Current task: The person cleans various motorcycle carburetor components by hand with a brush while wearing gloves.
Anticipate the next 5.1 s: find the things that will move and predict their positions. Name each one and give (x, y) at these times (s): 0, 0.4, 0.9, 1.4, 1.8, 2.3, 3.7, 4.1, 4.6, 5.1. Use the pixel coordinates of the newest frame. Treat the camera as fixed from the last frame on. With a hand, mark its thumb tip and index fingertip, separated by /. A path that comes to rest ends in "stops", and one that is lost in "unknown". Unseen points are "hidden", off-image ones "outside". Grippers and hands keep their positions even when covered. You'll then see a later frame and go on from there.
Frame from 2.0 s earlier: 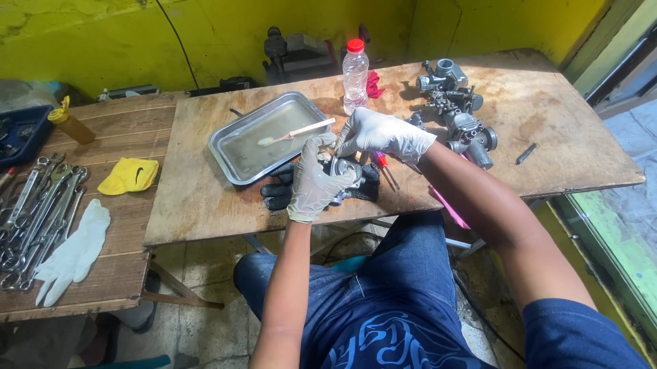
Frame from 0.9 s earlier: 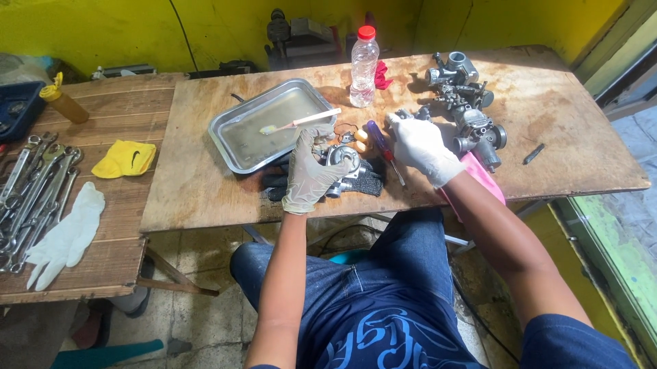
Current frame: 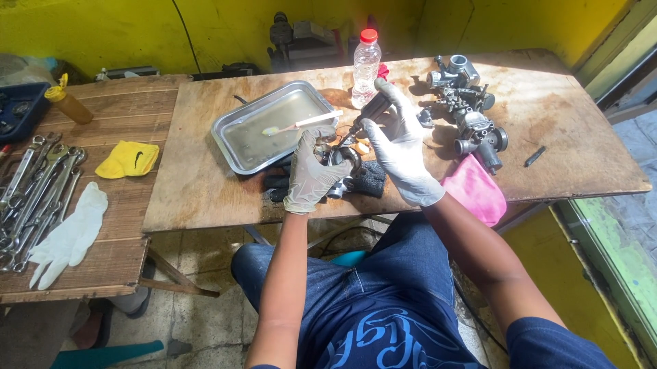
brown-handled screwdriver: (366, 115) (364, 117) (356, 127) (354, 127) (355, 126) (348, 133) (352, 130) (353, 128) (355, 122) (357, 122)
left hand: (347, 154)/(328, 130) (349, 155)/(329, 131) (355, 159)/(335, 131) (352, 156)/(335, 131) (352, 153)/(336, 128) (352, 156)/(336, 133) (360, 164)/(334, 129) (350, 154)/(336, 131) (355, 157)/(334, 129) (355, 159)/(336, 134)
right hand: (363, 118)/(384, 77) (365, 116)/(374, 83) (353, 124)/(349, 96) (351, 118)/(344, 91) (347, 126)/(348, 94) (342, 129)/(336, 108) (349, 132)/(341, 100) (348, 129)/(347, 97) (347, 124)/(351, 84) (352, 123)/(354, 85)

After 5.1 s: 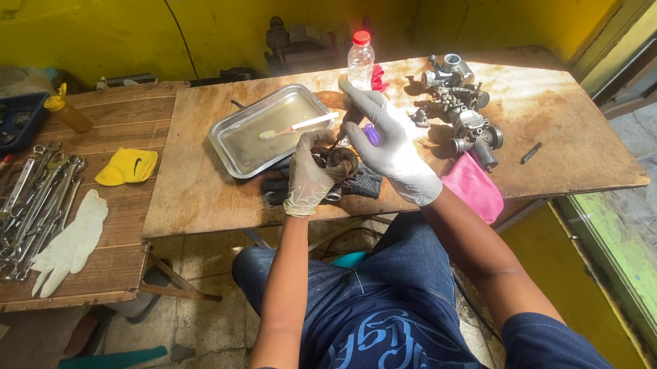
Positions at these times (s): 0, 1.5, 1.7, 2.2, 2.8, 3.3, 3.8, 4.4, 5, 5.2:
silver carburetor with round top cap: (338, 166) (338, 166) (338, 166) (339, 166) (338, 167) (336, 167) (333, 169) (324, 169) (314, 169) (308, 171)
brown-handled screwdriver: (350, 121) (350, 122) (350, 122) (349, 124) (347, 125) (370, 104) (394, 123) (390, 129) (383, 140) (383, 140)
left hand: (351, 159)/(332, 134) (349, 156)/(333, 132) (349, 158)/(332, 132) (349, 158)/(332, 133) (345, 157)/(329, 134) (342, 162)/(326, 137) (336, 160)/(318, 135) (326, 153)/(312, 132) (319, 148)/(306, 140) (304, 148)/(292, 141)
right hand: (346, 122)/(346, 85) (340, 127)/(348, 92) (336, 128)/(346, 97) (329, 133)/(340, 99) (347, 130)/(344, 94) (365, 111)/(376, 76) (389, 130)/(391, 109) (375, 141)/(375, 122) (310, 198)/(317, 150) (303, 195)/(311, 152)

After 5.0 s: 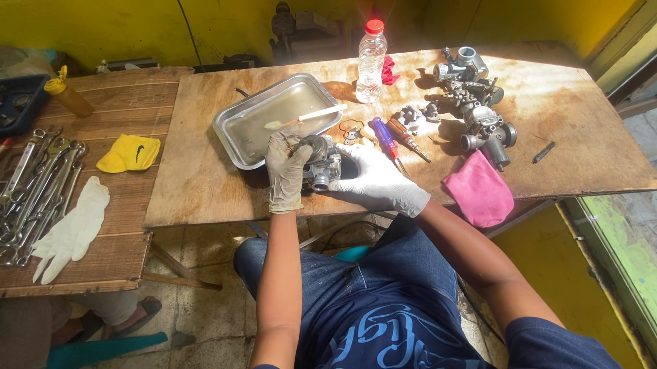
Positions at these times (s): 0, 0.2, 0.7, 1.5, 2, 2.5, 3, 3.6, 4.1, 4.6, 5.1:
purple-handled screwdriver with red collar: (388, 141) (388, 141) (388, 141) (388, 141) (388, 141) (388, 141) (381, 138) (370, 128) (323, 149) (298, 173) (309, 170)
left hand: (326, 140)/(312, 132) (310, 140)/(297, 132) (303, 149)/(299, 138) (281, 143)/(295, 130) (311, 150)/(298, 131) (283, 136)/(284, 125) (270, 142)/(281, 131) (261, 148)/(261, 133) (270, 160)/(260, 146) (272, 157)/(256, 136) (294, 149)/(297, 144)
right hand: (316, 192)/(323, 143) (308, 188)/(317, 144) (311, 187)/(317, 148) (306, 188)/(312, 156) (309, 186)/(320, 154) (348, 160)/(354, 138) (386, 159)/(394, 145) (387, 151)/(384, 137) (340, 165)/(332, 148) (327, 174)/(308, 157) (317, 172)/(309, 151)

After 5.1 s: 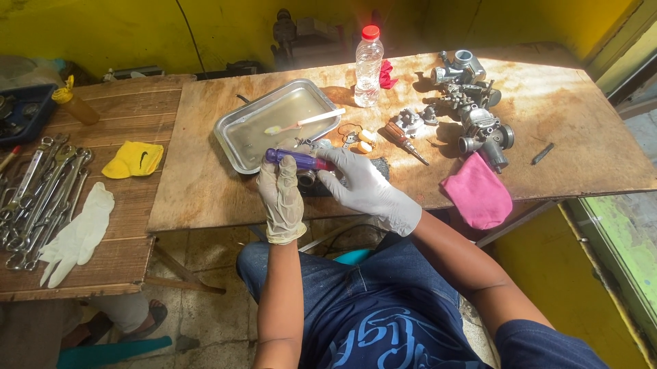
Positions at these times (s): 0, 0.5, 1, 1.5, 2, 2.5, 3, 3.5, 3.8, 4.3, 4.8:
silver carburetor with round top cap: (309, 174) (309, 174) (309, 174) (309, 174) (309, 174) (309, 174) (309, 174) (309, 174) (309, 174) (306, 161) (316, 164)
purple-handled screwdriver with red collar: (305, 161) (309, 157) (297, 152) (292, 154) (297, 159) (303, 164) (314, 161) (374, 140) (361, 149) stops
left hand: (296, 150)/(300, 146) (292, 155)/(284, 147) (283, 147)/(271, 140) (262, 152)/(267, 139) (262, 153)/(272, 140) (275, 155)/(279, 144) (290, 150)/(286, 141) (251, 163)/(255, 141) (285, 173)/(261, 146) (327, 180)/(285, 138) (333, 185)/(305, 148)
right hand: (320, 173)/(312, 153) (321, 169)/(313, 152) (338, 168)/(339, 157) (351, 150)/(353, 135) (339, 167)/(336, 156) (318, 173)/(319, 156) (323, 172)/(324, 155) (352, 149)/(359, 147) (352, 157)/(364, 153) (352, 165)/(357, 163) (355, 160)/(357, 158)

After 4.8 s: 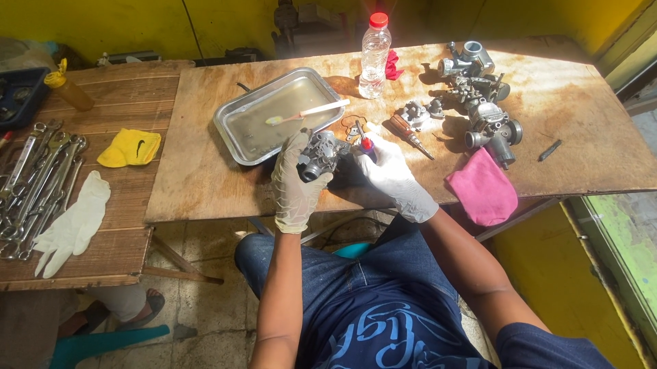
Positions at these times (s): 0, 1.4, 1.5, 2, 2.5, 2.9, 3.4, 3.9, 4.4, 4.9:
silver carburetor with round top cap: (320, 156) (342, 155) (343, 159) stops
purple-handled screwdriver with red collar: (368, 147) (401, 116) (397, 113) (385, 113) (389, 112) (390, 107) (390, 106) (385, 110) (373, 110) (366, 108)
left hand: (334, 178)/(306, 139) (345, 177)/(357, 159) (346, 178)/(360, 165) (358, 180)/(360, 164) (364, 181)/(362, 163) (362, 181)/(360, 167) (361, 182)/(360, 168) (362, 181)/(366, 164) (348, 178)/(367, 162) (359, 179)/(369, 162)
right hand: (357, 152)/(359, 150) (387, 116)/(402, 91) (388, 107)/(404, 78) (380, 107)/(400, 70) (374, 106)/(394, 67) (375, 98)/(396, 58) (375, 96)/(396, 57) (369, 107)/(390, 61) (364, 96)/(363, 63) (354, 96)/(359, 56)

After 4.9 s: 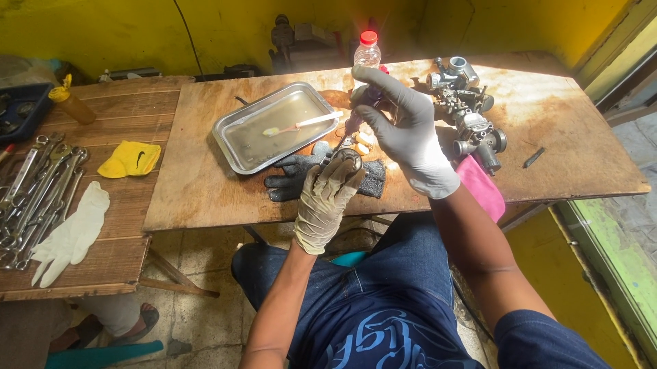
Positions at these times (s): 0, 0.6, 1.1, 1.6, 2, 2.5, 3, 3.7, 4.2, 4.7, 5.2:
silver carburetor with round top cap: (345, 166) (337, 165) (328, 167) (317, 166) (313, 165) (312, 164) (306, 170) (300, 169) (304, 167) (318, 155) (325, 157)
purple-handled screwdriver with red collar: (360, 112) (371, 105) (393, 137) (381, 150) (379, 151) (371, 139) (349, 131) (349, 131) (349, 131) hidden hidden
left hand: (356, 187)/(366, 170) (343, 187)/(354, 170) (335, 187)/(333, 157) (327, 185)/(302, 153) (324, 185)/(292, 150) (323, 186)/(287, 147) (323, 187)/(273, 146) (322, 186)/(261, 145) (319, 188)/(263, 146) (323, 192)/(280, 146) (322, 194)/(284, 147)
right hand: (350, 107)/(354, 70) (367, 100)/(380, 70) (386, 138)/(389, 141) (384, 167)/(385, 154) (385, 164)/(384, 156) (373, 162)/(371, 151) (332, 175)/(288, 136) (333, 174)/(288, 140) (332, 176)/(290, 140) (329, 179)/(312, 124) (343, 178)/(321, 128)

